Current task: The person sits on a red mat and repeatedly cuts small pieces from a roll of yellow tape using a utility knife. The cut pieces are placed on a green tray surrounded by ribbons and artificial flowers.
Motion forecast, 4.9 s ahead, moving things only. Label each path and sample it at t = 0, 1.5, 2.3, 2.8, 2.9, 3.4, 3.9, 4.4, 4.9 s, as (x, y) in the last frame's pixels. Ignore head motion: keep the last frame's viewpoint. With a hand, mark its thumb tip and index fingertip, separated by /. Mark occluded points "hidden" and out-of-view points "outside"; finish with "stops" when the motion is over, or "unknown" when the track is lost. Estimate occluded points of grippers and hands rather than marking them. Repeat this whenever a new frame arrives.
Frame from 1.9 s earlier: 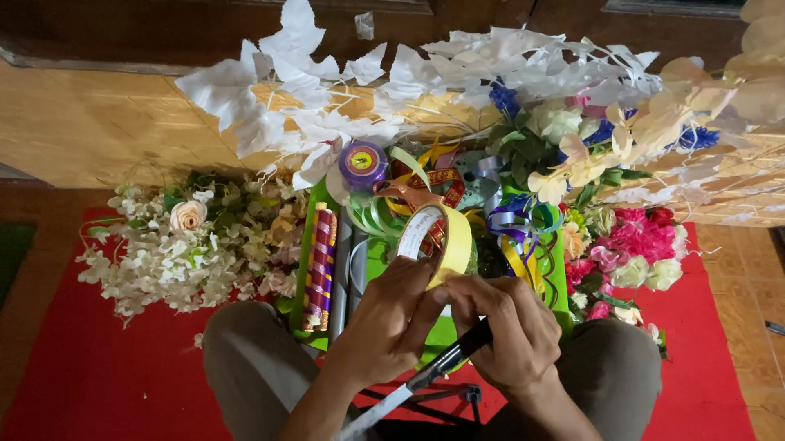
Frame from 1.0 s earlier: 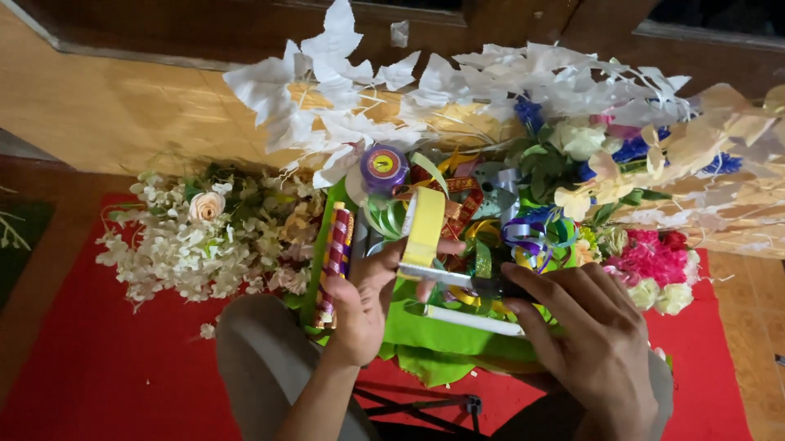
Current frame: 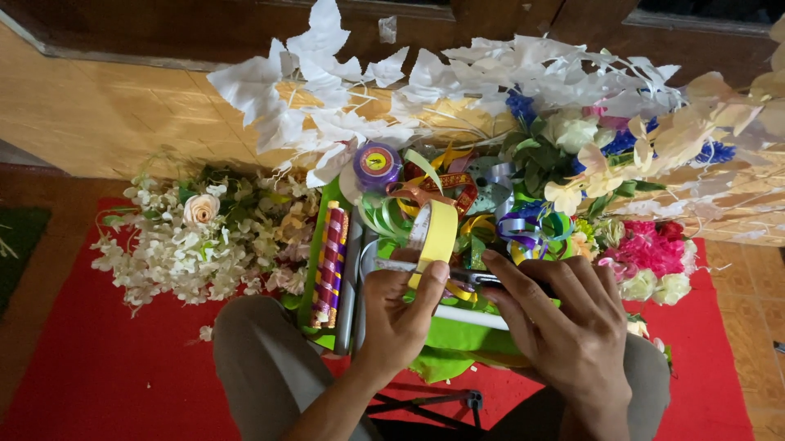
yellow tape roll: (433, 241) (464, 272) (405, 240) (396, 267) stops
black-handled knife: (451, 273) (469, 376) (497, 330) (445, 281) (445, 280) (442, 278) (439, 276) (438, 278) (472, 262)
left hand: (441, 271)/(431, 310) (460, 271)/(448, 296) (458, 290)/(440, 265) (420, 321)/(412, 289) (415, 324)/(413, 291) (408, 316)/(417, 285) (420, 317)/(415, 288) stops
right hand: (486, 290)/(491, 255) (470, 280)/(470, 285) (495, 272)/(489, 269) (434, 307)/(457, 316) (436, 310)/(458, 316) (435, 308)/(454, 310) (432, 307)/(447, 299) (430, 306)/(447, 301) (461, 283)/(468, 294)

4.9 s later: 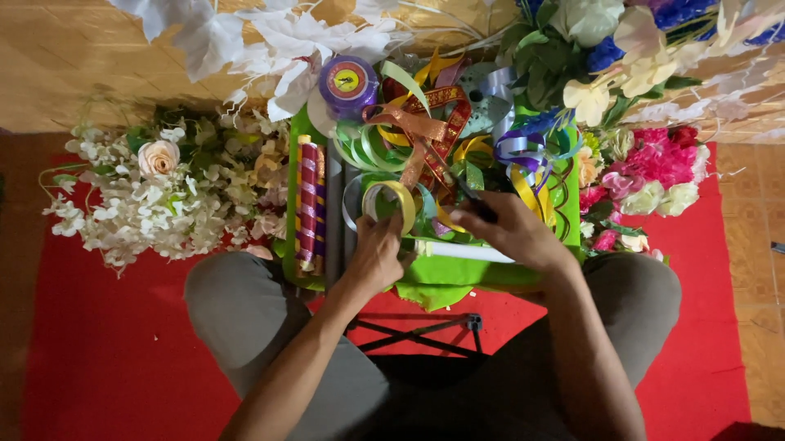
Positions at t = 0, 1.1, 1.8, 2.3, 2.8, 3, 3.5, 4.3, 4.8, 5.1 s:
yellow tape roll: (389, 208) (432, 137) (430, 166) (432, 171) (433, 167) (440, 169) (447, 169) (446, 167) (452, 172) (444, 165)
black-handled knife: (467, 195) (474, 305) (454, 344) (466, 351) (464, 335) (478, 319) (450, 303) (471, 268) (447, 293) (457, 278)
left hand: (415, 255)/(406, 224) (459, 206)/(434, 222) (458, 232)/(448, 240) (462, 238)/(447, 247) (458, 232)/(428, 247) (463, 237)/(440, 249) (464, 229)/(470, 223) (473, 286)/(472, 206) (469, 224)/(473, 200) (460, 217)/(472, 196)
right hand: (456, 220)/(464, 231) (477, 206)/(488, 186) (480, 239)/(478, 215) (473, 247)/(484, 221) (473, 226)/(488, 211) (488, 226)/(492, 218) (498, 233)/(502, 220) (503, 205)/(500, 200) (487, 204)/(487, 199) (480, 198)/(480, 184)

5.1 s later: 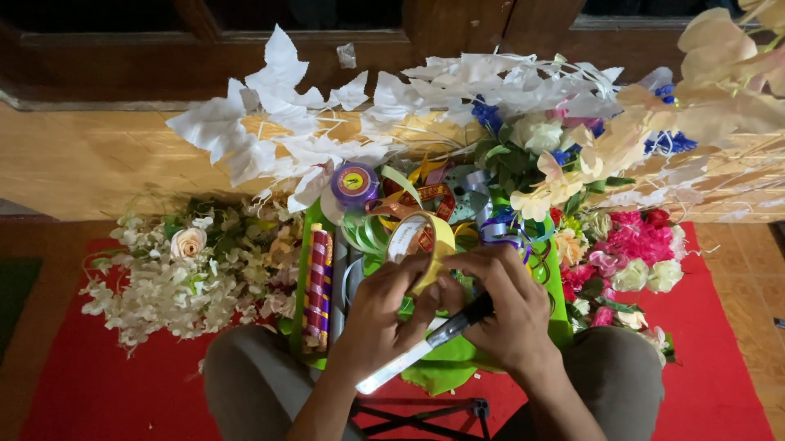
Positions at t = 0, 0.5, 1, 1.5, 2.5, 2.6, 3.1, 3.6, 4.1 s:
yellow tape roll: (421, 250) (424, 255) (424, 259) (415, 254) (386, 251) (391, 255) (393, 257) stops
black-handled knife: (433, 339) (408, 358) (406, 377) (405, 383) (429, 294) (432, 291) (428, 292) (424, 291) (420, 289)
left hand: (435, 289)/(444, 273) (439, 294)/(437, 289) (437, 300)/(445, 277) (424, 295)/(433, 300) (383, 296)/(379, 281) (369, 294)/(391, 310) (372, 296)/(408, 317) (411, 287)/(401, 327) (407, 287)/(405, 320)
right hand: (448, 275)/(447, 264) (452, 286)/(451, 278) (449, 297)/(453, 283) (447, 294)/(436, 285) (465, 309)/(467, 275) (467, 307)/(468, 273) (465, 307)/(467, 273) (459, 307)/(463, 272) (453, 304)/(458, 268)

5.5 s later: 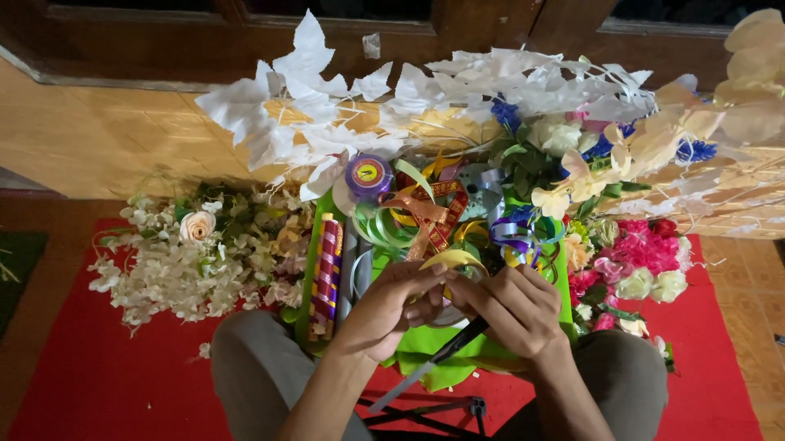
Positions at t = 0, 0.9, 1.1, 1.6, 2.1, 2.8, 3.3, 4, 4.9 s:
yellow tape roll: (451, 279) (389, 269) (388, 272) (393, 275) stops
black-handled knife: (434, 360) (442, 292) (439, 293) (436, 290) (435, 289) (435, 290) (432, 289) (430, 287) (422, 285)
left hand: (445, 268)/(436, 301) (415, 329)/(407, 297) (405, 330)/(405, 294) (405, 321)/(410, 290) (416, 320)/(409, 294) (419, 320)/(413, 293) (417, 320)/(409, 298) (416, 322)/(405, 297) (392, 326)/(403, 292)
right hand: (452, 289)/(455, 277) (447, 317)/(465, 321) (443, 317)/(462, 320) (439, 311)/(448, 308) (437, 311)/(449, 309) (440, 312)/(450, 307) (439, 312)/(449, 307) (428, 312)/(440, 300) (426, 306)/(433, 295)

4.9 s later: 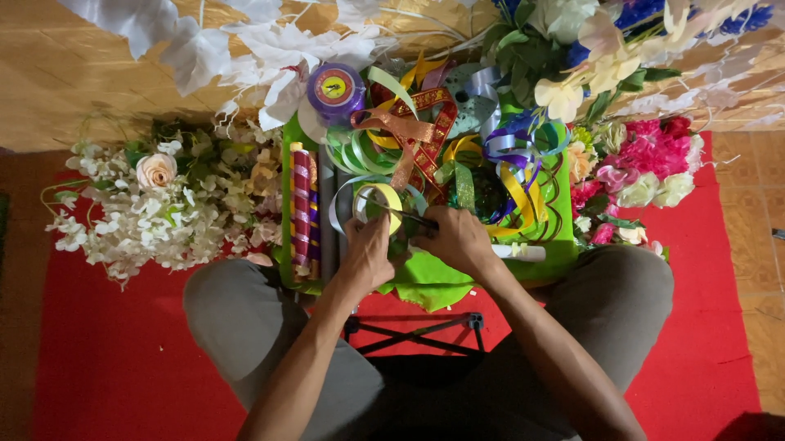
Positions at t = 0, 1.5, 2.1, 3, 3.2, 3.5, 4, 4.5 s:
yellow tape roll: (377, 211) (406, 144) (405, 147) (413, 151) (417, 152) (428, 156) (414, 154) (415, 159)
black-handled knife: (411, 217) (439, 297) (449, 332) (443, 295) (424, 261) (421, 258) (431, 252) (414, 240)
left hand: (382, 262)/(391, 226) (429, 201)/(422, 202) (429, 212)/(432, 215) (430, 211)/(435, 211) (438, 204)/(448, 194) (445, 207)/(449, 194) (442, 205)/(447, 192) (445, 202)/(441, 187)
right hand: (416, 239)/(423, 226) (440, 189)/(431, 181) (452, 224)/(448, 202) (449, 205)/(461, 193) (461, 194)/(463, 182) (465, 200)/(476, 195) (444, 185)/(451, 168) (468, 178)/(464, 175)

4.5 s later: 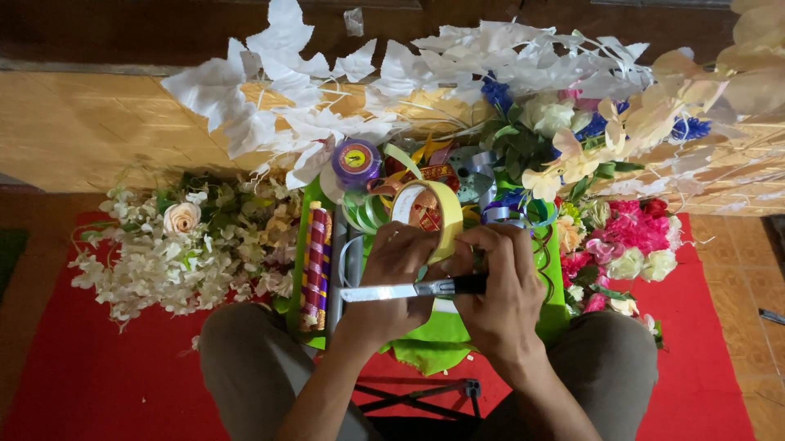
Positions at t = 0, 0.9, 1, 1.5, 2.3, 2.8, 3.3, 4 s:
yellow tape roll: (427, 223) (423, 233) (424, 233) (430, 233) (419, 224) (418, 227) (395, 222) (414, 221)
black-handled knife: (423, 289) (444, 298) (439, 295) (428, 327) (410, 342) (425, 344) (456, 263) (438, 248)
left hand: (450, 259)/(447, 246) (450, 275)/(451, 251) (448, 273)/(445, 258) (449, 265)/(451, 254) (418, 259)/(451, 256) (417, 251)/(407, 288) (336, 264)/(422, 247) (426, 243)/(416, 285)
right hand: (469, 240)/(465, 238) (456, 243)/(454, 238) (459, 245)/(457, 244) (456, 246)/(452, 251) (436, 270)/(435, 259) (432, 273)/(438, 262) (478, 285)/(485, 253) (461, 262)/(469, 235)

